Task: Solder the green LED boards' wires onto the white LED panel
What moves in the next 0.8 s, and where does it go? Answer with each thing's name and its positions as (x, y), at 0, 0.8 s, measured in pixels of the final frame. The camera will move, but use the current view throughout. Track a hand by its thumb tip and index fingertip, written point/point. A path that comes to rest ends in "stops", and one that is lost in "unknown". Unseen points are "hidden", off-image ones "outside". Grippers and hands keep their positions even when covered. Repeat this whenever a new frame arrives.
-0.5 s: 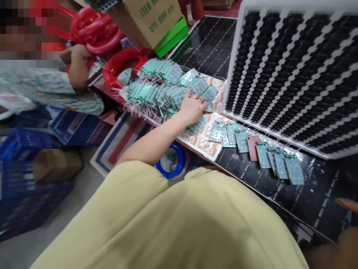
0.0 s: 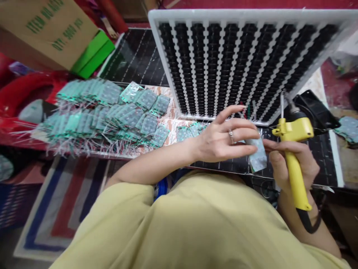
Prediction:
yellow soldering gun: (293, 146) (315, 152)
green LED board with wires: (257, 155) (281, 146)
left hand: (249, 149)/(253, 150) (290, 123)/(274, 129)
right hand: (264, 154)/(271, 150) (280, 150)/(293, 151)

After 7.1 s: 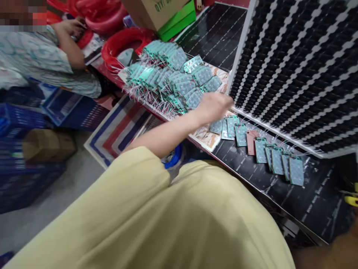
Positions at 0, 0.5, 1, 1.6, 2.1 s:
yellow soldering gun: hidden hidden (296, 142) (256, 146) (263, 154)
green LED board with wires: hidden (200, 90) (224, 122) (228, 154) (230, 160)
left hand: (230, 107)/(230, 109) (206, 96)/(205, 94) (213, 115)/(216, 116) (238, 138)/(235, 138) (225, 147)/(231, 144)

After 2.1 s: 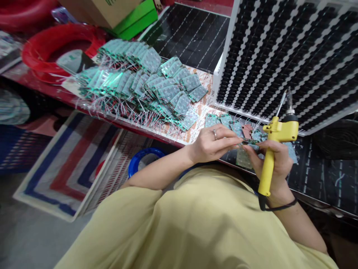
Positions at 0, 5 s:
green LED board with wires: (245, 157) (219, 127)
left hand: (237, 146)/(241, 142) (210, 100)/(214, 98)

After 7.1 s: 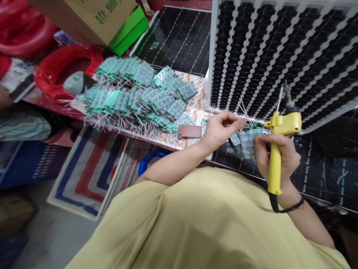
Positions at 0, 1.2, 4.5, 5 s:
yellow soldering gun: (281, 137) (255, 139) hidden (297, 134)
green LED board with wires: (251, 143) (231, 141) (215, 128) (218, 129)
left hand: (251, 120)/(241, 126) (236, 119)/(233, 124) (221, 111)/(223, 114) (190, 96)/(186, 87)
right hand: (255, 139)/(261, 139) (241, 145)/(241, 144) unknown

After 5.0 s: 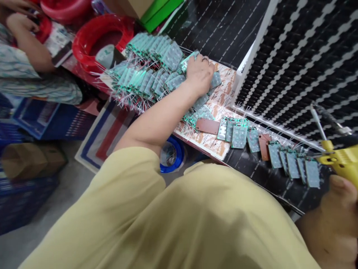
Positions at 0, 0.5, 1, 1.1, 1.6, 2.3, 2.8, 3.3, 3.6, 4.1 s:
yellow soldering gun: (342, 163) outside outside (354, 183) (347, 179) (331, 176) (335, 180) (342, 175) (345, 157) (334, 149)
green LED board with wires: (213, 80) (259, 126) (311, 166) (304, 163) (304, 161) (295, 161) (297, 162) (270, 161) (262, 167) (255, 165)
left hand: (214, 88)/(212, 78) (255, 115)/(253, 115) (293, 146)/(292, 144) (304, 144)/(302, 145) (306, 138)/(299, 141) (315, 136)/(301, 132) (309, 132)/(297, 124) (311, 147)/(291, 143) (300, 163)/(281, 157) (282, 150)/(268, 146)
right hand: (318, 173)/outside (305, 172)/(313, 169) (310, 169)/(331, 179) (304, 168)/(321, 176) (303, 165)/(316, 171) (294, 164)/(303, 171) (295, 167)/(308, 173) (281, 166)/(306, 163) (290, 152)/(312, 149) (281, 148)/(308, 143)

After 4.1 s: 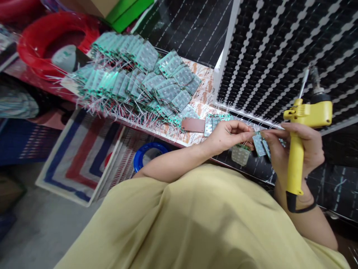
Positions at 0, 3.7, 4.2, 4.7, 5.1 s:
yellow soldering gun: (302, 129) hidden hidden hidden (324, 156)
green LED board with wires: (241, 155) (235, 132) (235, 133) hidden hidden
green LED board with brown back: (193, 125) (193, 125) (196, 126) (243, 148) (285, 146)
left hand: (261, 135)/(251, 136) (235, 105)/(237, 109) (188, 131)/(196, 126) (232, 139)/(247, 141) (271, 136)/(274, 121)

